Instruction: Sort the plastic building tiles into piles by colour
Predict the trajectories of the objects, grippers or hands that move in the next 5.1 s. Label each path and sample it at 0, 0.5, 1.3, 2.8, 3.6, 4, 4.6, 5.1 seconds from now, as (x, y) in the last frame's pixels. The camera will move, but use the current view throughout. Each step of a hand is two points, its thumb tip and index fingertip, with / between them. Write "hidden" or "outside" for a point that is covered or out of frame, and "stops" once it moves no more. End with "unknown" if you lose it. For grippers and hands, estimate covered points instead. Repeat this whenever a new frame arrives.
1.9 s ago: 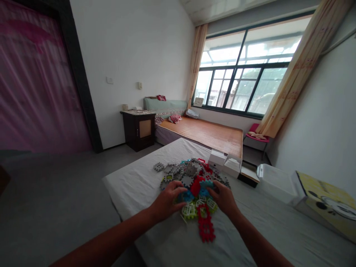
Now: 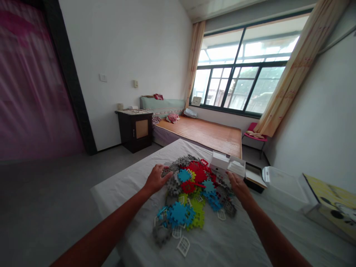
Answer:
heap of mixed-colour plastic tiles: (192, 194) (190, 194) (221, 222) (228, 210) (241, 236) (236, 231) (244, 236) (254, 256)
left hand: (171, 173)/(169, 167) (188, 162)/(190, 161) (235, 191)/(236, 192) (207, 167)/(206, 166) (275, 219)/(276, 211) (186, 176)/(185, 171) (225, 193)/(223, 183) (259, 238)/(263, 207)
right hand: (228, 173)/(223, 171) (223, 193)/(220, 183) (264, 215)/(255, 206) (295, 226)/(286, 223) (299, 228)/(288, 222) (296, 230)/(288, 224) (297, 228)/(287, 223) (307, 227)/(294, 221)

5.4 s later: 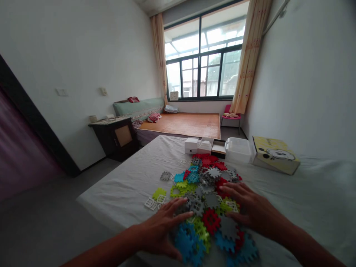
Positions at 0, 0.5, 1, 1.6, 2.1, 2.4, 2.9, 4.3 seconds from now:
heap of mixed-colour plastic tiles: (208, 204) (210, 193) (209, 185) (210, 190) (208, 190) (213, 189) (213, 189) (214, 197)
left hand: outside/(192, 216) (196, 234)/(203, 201) (207, 167)/(202, 151) (160, 228)/(166, 191) (174, 174)/(173, 166) (189, 168)/(188, 163) (195, 160)/(199, 162) (194, 173)/(195, 166)
right hand: (233, 214)/(223, 191) (239, 235)/(223, 202) (220, 165)/(221, 160) (206, 255)/(191, 238) (228, 177)/(225, 171) (240, 179)/(238, 172) (247, 177)/(240, 174) (232, 255)/(237, 223)

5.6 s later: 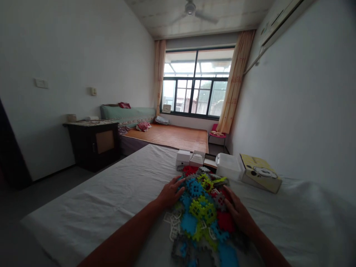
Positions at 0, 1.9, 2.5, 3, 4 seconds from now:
grey square tile: hidden hidden hidden (235, 187) (253, 192)
left hand: (183, 189)/(186, 179) (177, 180)/(180, 180) stops
right hand: (226, 200)/(224, 187) (264, 191)/(260, 185) (227, 198)/(221, 188) (241, 187)/(240, 184) (229, 198)/(223, 191)

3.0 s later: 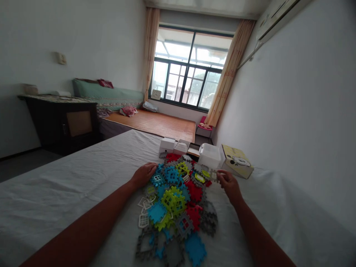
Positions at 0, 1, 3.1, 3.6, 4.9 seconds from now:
grey square tile: (214, 175) (228, 179) stops
grey square tile: hidden hidden (240, 178) (232, 179) (231, 177)
right hand: (219, 175)/(218, 172) (206, 185)/(202, 179) (243, 178)/(244, 181) (235, 176)/(235, 177) (236, 177)/(237, 176)

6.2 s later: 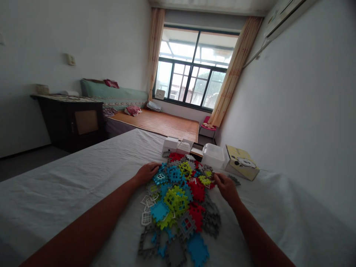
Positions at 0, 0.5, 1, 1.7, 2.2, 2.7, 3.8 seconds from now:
grey open-frame tile: (211, 182) (248, 186) (240, 185) stops
lime green tile: (205, 180) (205, 180) (205, 180) (204, 180) (203, 179) (260, 187) (265, 194)
right hand: (215, 176)/(212, 175) (254, 187)/(255, 187) (219, 183)/(216, 179) (207, 186)/(205, 181) (208, 184)/(206, 182) (265, 190)/(267, 191) (222, 179)/(219, 178)

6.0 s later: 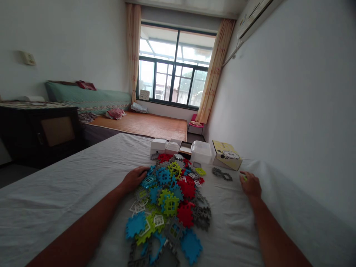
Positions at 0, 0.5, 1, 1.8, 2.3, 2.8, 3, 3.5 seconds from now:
lime green tile: (200, 171) (203, 175) (211, 179) (251, 179) (247, 179) (244, 178) stops
lime green window tile: (171, 205) (171, 205) (171, 205) (171, 205) (171, 205) (171, 205) (170, 204) (180, 188)
right hand: (240, 176)/(239, 172) (205, 181)/(203, 179) (215, 174)/(214, 174) (252, 180)/(255, 181) (250, 181)/(254, 180) (202, 176)/(199, 173) (169, 215)/(165, 193) (186, 186)/(184, 181)

